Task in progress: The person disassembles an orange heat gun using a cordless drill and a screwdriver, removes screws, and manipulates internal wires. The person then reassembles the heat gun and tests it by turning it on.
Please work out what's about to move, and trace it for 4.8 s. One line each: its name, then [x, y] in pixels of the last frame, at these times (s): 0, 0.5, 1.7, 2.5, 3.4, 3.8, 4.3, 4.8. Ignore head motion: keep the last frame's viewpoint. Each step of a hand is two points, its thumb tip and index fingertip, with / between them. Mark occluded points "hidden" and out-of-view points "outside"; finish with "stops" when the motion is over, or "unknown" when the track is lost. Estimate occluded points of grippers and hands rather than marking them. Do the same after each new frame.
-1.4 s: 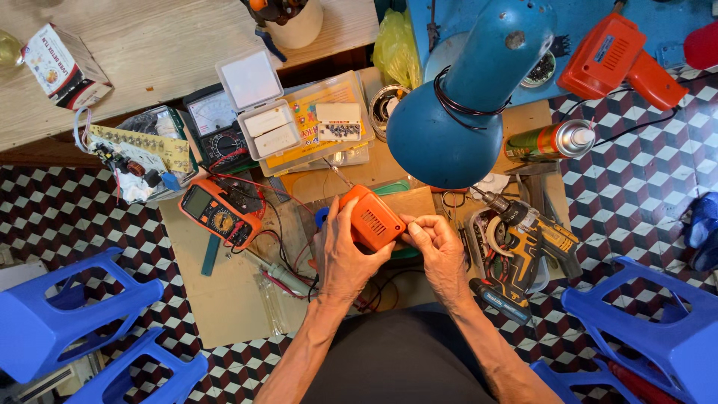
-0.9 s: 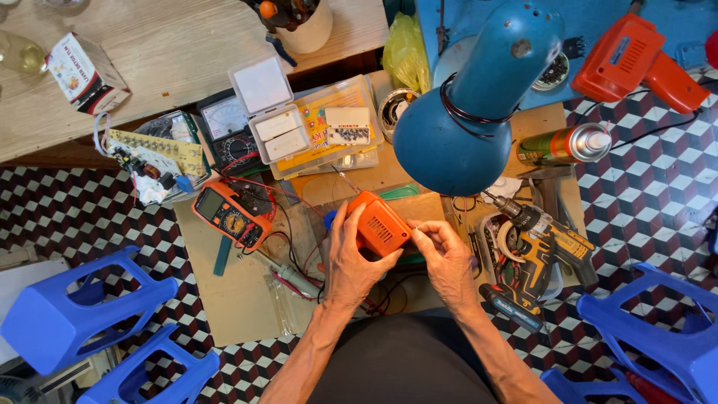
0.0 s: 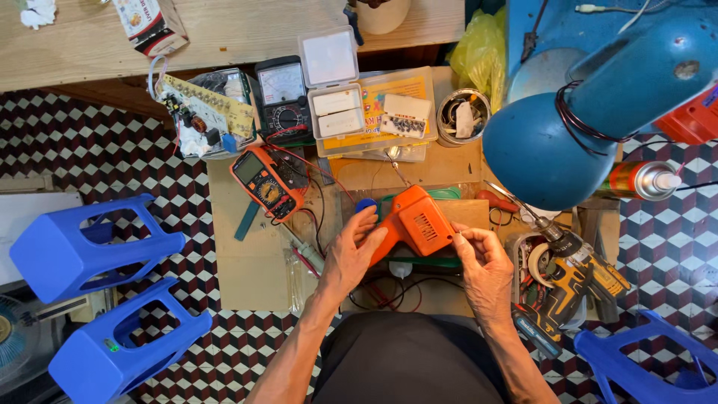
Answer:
left hand: [385, 232]/[374, 207] [391, 212]/[393, 207] [416, 248]/[376, 207] [387, 255]/[368, 224] [434, 254]/[432, 214] [435, 254]/[440, 216] [424, 264]/[439, 221] [420, 260]/[427, 222]

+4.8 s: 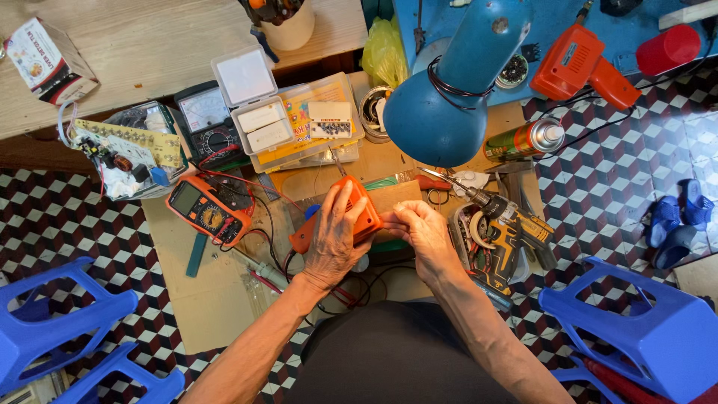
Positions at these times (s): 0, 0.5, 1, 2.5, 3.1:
orange heat gun: [349, 211] [325, 208] [385, 237] [385, 248] [390, 242]
left hand: [370, 240]/[364, 200] [342, 219]/[308, 179] [371, 224]/[373, 200] [386, 235]/[380, 211] [388, 234]/[378, 209]
right hand: [400, 205]/[394, 211] [386, 196]/[381, 199] [427, 229]/[424, 214] [392, 227]/[395, 216] [413, 240]/[415, 224]

